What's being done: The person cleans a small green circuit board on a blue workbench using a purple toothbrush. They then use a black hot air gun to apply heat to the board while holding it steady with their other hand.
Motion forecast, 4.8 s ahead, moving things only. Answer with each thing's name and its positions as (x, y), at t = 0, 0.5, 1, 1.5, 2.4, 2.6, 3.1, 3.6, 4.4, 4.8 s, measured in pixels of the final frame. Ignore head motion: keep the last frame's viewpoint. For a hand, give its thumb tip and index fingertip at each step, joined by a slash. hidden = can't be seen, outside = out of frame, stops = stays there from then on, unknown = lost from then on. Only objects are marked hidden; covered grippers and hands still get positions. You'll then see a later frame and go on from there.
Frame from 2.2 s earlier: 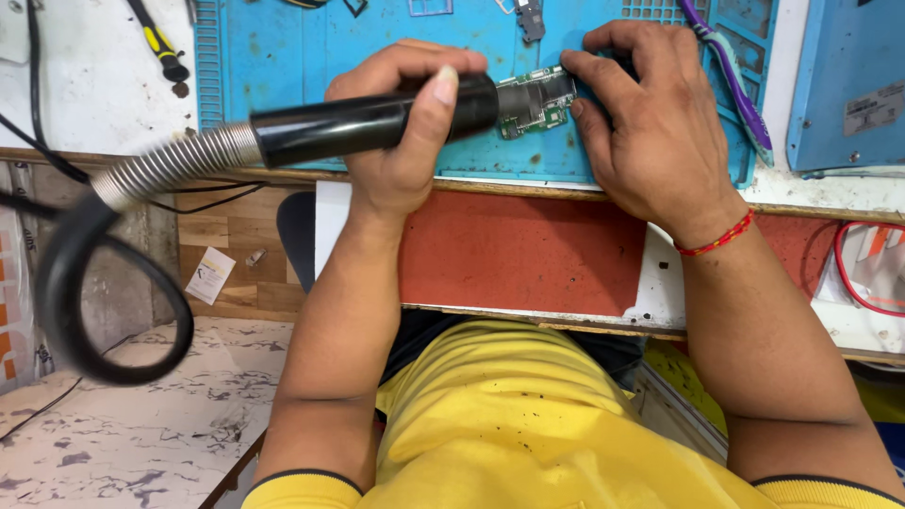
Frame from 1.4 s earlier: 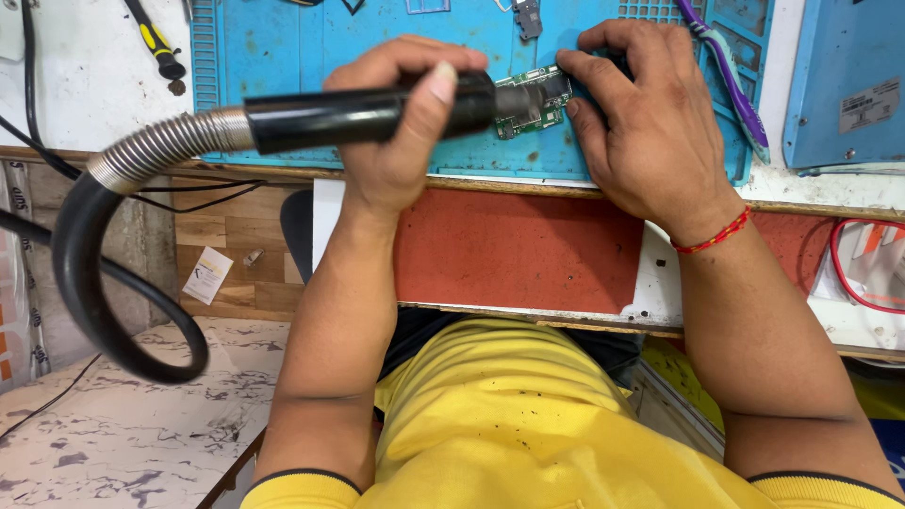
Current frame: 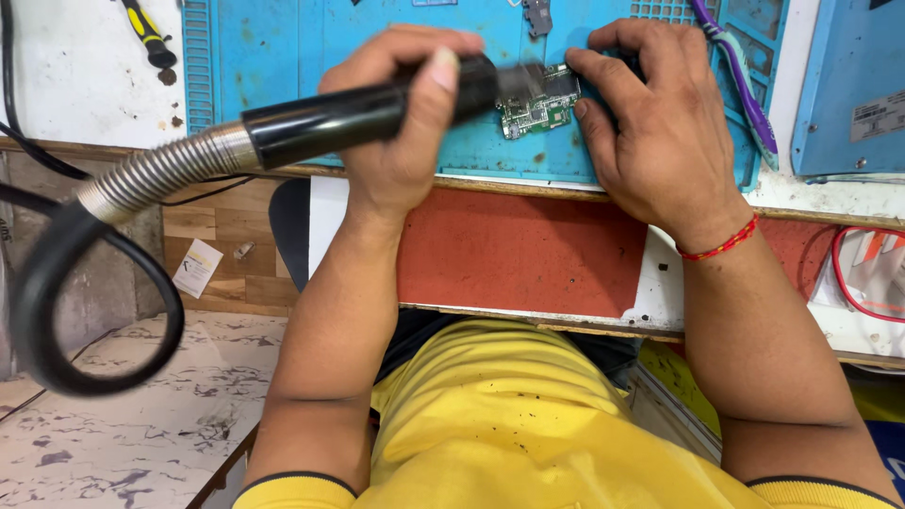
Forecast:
right hand: (589, 110)/(579, 65) (587, 113)/(578, 69) (590, 112)/(581, 68) (609, 102)/(583, 61) (597, 114)/(579, 71) (592, 114)/(583, 67) (592, 112)/(589, 69) (589, 112)/(588, 68) (583, 112)/(586, 64) unknown

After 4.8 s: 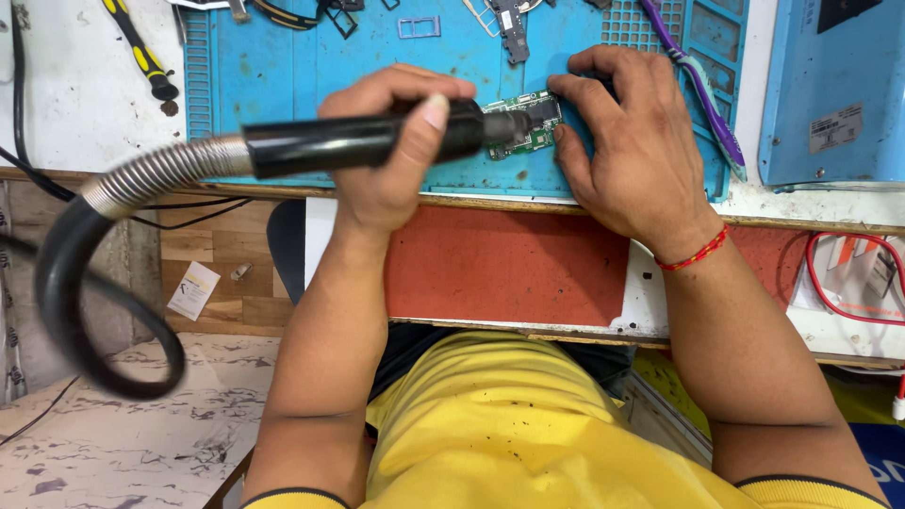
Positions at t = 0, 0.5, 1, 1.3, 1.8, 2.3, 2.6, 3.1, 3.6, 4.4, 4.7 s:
black hot air gun: (359, 141) (352, 141) outside outside outside (350, 166) (366, 164) (367, 153) (384, 180) (367, 164) (380, 175)
left hand: (427, 93)/(442, 85) (428, 91)/(442, 87) outside outside outside (409, 124)/(424, 97) (429, 123)/(439, 101) (434, 121)/(442, 99) (439, 133)/(446, 116) (434, 124)/(442, 105) (442, 128)/(448, 109)

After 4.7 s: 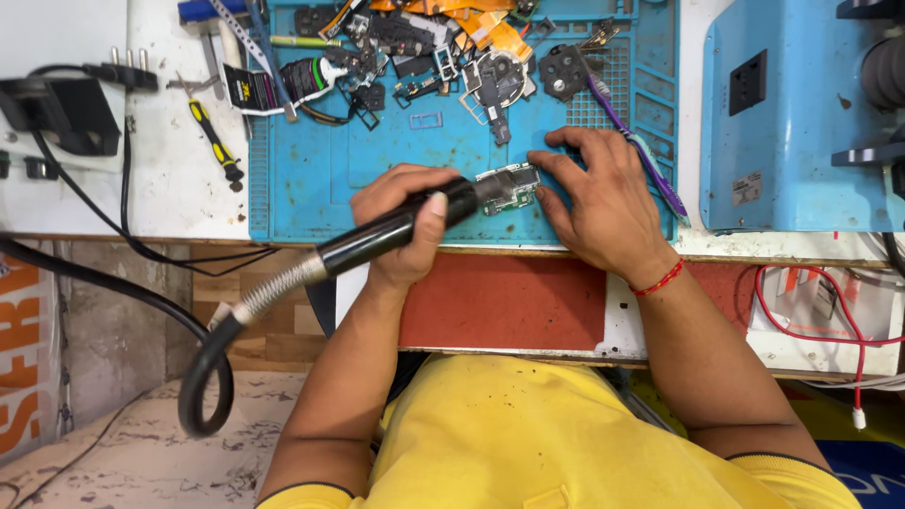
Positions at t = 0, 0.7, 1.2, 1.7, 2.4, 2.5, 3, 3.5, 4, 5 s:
black hot air gun: (393, 230) (381, 225) (379, 220) (385, 225) (384, 215) (381, 219) (388, 226) (382, 225) (377, 215) (385, 224)

